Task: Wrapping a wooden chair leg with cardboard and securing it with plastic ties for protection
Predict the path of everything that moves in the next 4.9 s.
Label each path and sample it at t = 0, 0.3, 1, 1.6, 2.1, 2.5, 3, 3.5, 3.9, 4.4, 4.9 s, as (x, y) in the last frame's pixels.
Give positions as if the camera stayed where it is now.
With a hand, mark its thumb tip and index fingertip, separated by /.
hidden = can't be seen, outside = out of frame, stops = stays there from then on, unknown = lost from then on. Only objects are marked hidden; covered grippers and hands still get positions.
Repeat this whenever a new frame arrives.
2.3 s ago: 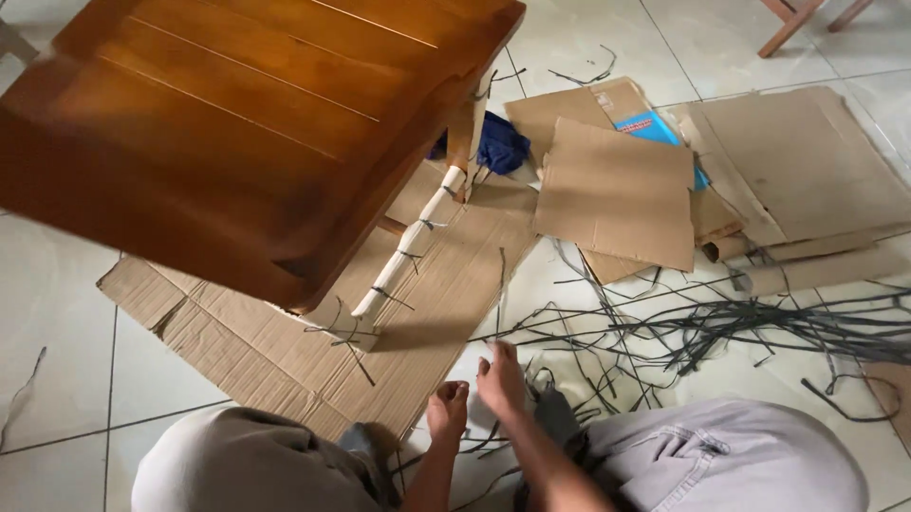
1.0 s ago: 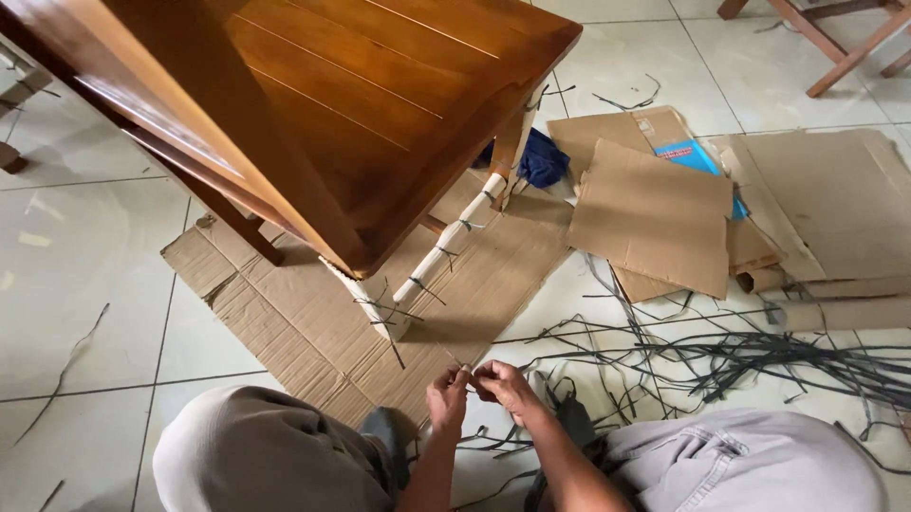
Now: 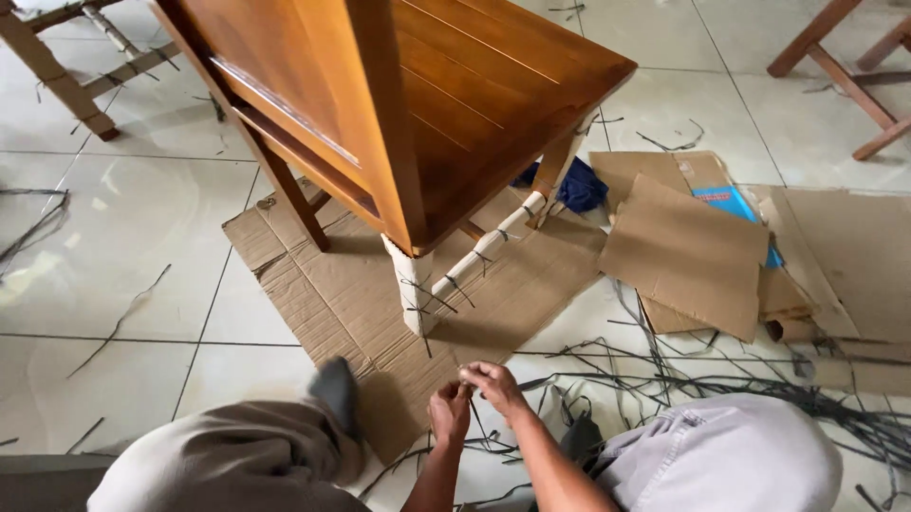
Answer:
black plastic tie: (468, 387) (464, 388) (479, 347) (432, 309) (429, 314) (424, 322) (424, 329) (425, 332) (425, 333) (421, 330) (417, 329)
left hand: (464, 383)/(463, 386) (462, 386)/(463, 390) (401, 321)/(401, 313) (396, 279)/(408, 290) (396, 296)/(406, 305) (399, 318)/(395, 324) (415, 331)/(415, 329) (421, 333)/(424, 332) (422, 338)/(426, 334) (423, 338)/(427, 335) (415, 336)/(412, 339)
right hand: (468, 374)/(462, 375) (462, 377)/(459, 381) (478, 338)/(477, 353) (452, 311)/(445, 305) (452, 308)/(446, 306) (450, 322)/(446, 322) (435, 339)/(437, 342) (429, 345)/(433, 346) (432, 348)/(432, 339) (419, 331)/(422, 332) (421, 331)/(422, 329)

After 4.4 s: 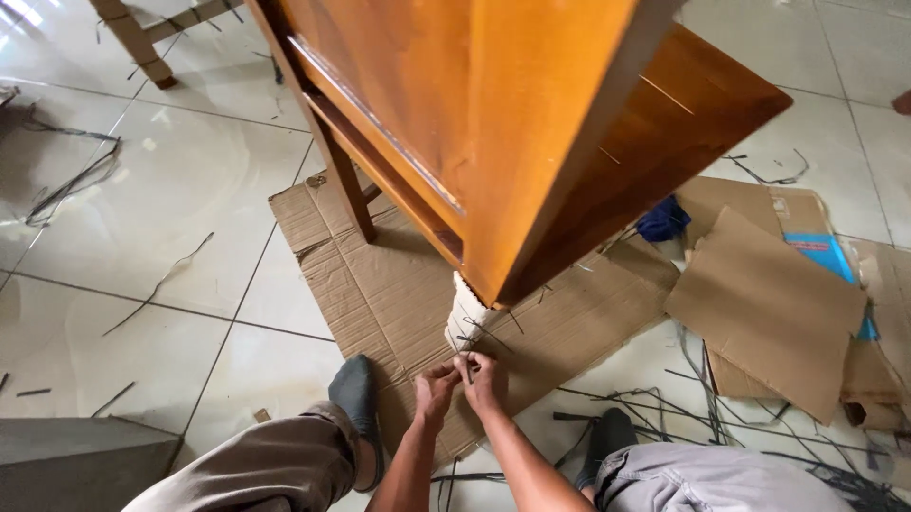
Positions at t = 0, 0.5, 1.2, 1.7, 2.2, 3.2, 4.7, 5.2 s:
left hand: (461, 369)/(464, 364) (452, 364)/(448, 366) (446, 354)/(445, 362) (449, 356)/(451, 367) (449, 355)/(455, 357) (449, 365)/(446, 351) (444, 356)/(442, 358) (431, 355)/(434, 354)
right hand: (457, 359)/(459, 360) (460, 361)/(460, 358) (459, 369)/(452, 351) (460, 365)/(458, 358) (458, 364)/(460, 361) (458, 364)/(456, 359) (477, 363)/(481, 364) (469, 367)/(471, 368)

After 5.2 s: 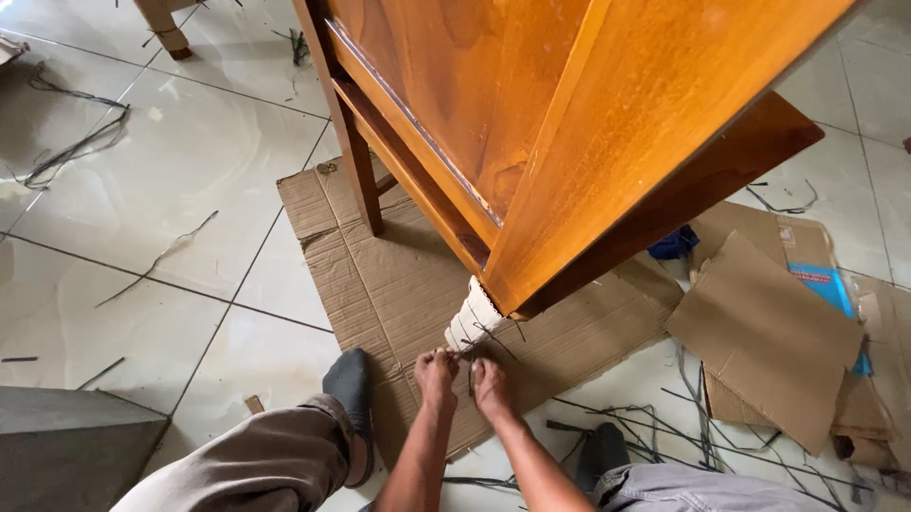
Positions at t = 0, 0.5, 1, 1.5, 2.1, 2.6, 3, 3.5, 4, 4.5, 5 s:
left hand: (439, 350)/(442, 349) (447, 354)/(451, 354) (464, 364)/(469, 364) (468, 369)/(470, 364) (461, 365)/(461, 362) (443, 348)/(462, 350) (460, 350)/(465, 356) (460, 351)/(464, 358) (460, 353)/(463, 359) (458, 351)/(461, 357) (464, 356)/(462, 351)

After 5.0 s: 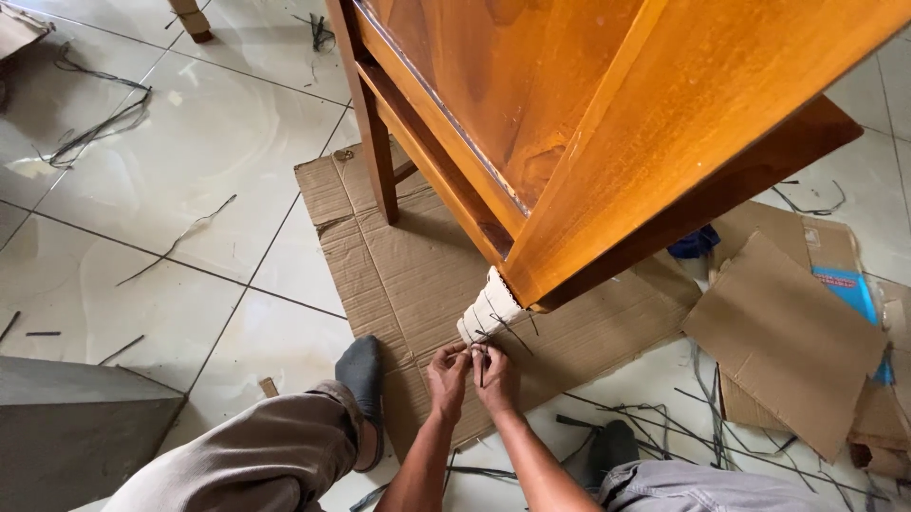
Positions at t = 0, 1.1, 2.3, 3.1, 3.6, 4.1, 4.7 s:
black plastic tie: (473, 346) (472, 346) (470, 345) (473, 350) (474, 351) (476, 349) (475, 325)
left hand: (469, 350)/(467, 345) (468, 351)/(469, 345) (460, 342)/(462, 341) (467, 353)/(472, 356) (469, 350)/(473, 355) (467, 359)/(466, 353) (441, 302)/(435, 293)
right hand: (476, 352)/(471, 353) (477, 350)/(475, 364) (478, 356)/(477, 358) (478, 372)/(480, 365) (475, 367)/(478, 368) (480, 372)/(481, 371) (533, 327)/(536, 326)

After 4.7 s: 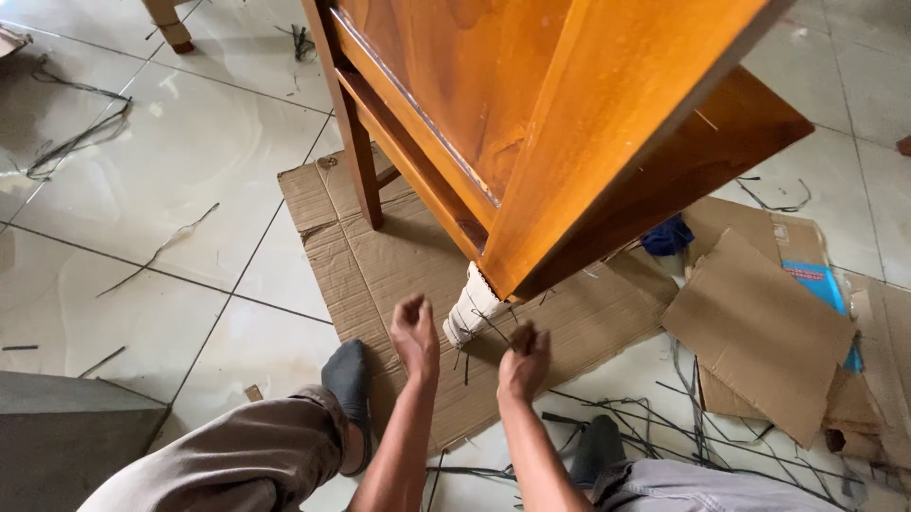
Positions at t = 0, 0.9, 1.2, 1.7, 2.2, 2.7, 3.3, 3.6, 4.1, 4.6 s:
varnished wooden chair: (524, 142) (533, 96) (526, 85) (538, 98) (540, 95) (531, 44) (574, 81) (592, 122) (603, 158) (572, 163)
large creased cardboard sheet: (454, 287) (454, 287) (454, 287) (454, 287) (454, 287) (459, 271) (499, 265) (501, 273) (489, 304) (479, 297)
left hand: (427, 306)/(421, 298) outside outside outside outside outside/(313, 36) (442, 107)/(444, 142) (547, 231)/(536, 229) (592, 279)/(592, 236) (604, 285)/(601, 214)
right hand: (519, 328)/(522, 326) (567, 219)/(594, 215) (527, 206)/(548, 173) (538, 232)/(531, 220) (559, 219)/(558, 197) (690, 142)/(659, 159) (854, 64)/(761, 84) (831, 78)/(748, 89) (756, 175)/(706, 164) (737, 224)/(694, 207)

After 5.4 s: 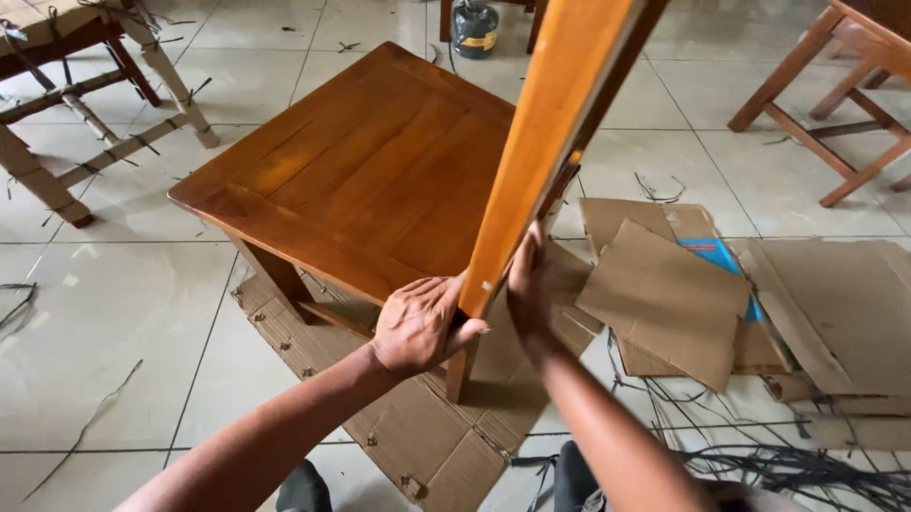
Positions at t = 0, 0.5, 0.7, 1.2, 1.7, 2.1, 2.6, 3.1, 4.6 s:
left hand: (485, 323)/(475, 267) (464, 376)/(451, 297) (460, 388)/(446, 319) (511, 466)/(509, 458) (637, 474)/(626, 450) (669, 479)/(659, 455) (711, 504)/(708, 487) (727, 468)/(725, 451) (654, 402)/(671, 386)
right hand: (528, 235)/(517, 223) (474, 382)/(485, 354) (471, 423)/(481, 401) (479, 473)/(484, 463) outside/(516, 506) outside (681, 507)/(679, 504) outside (821, 432)/(846, 418)

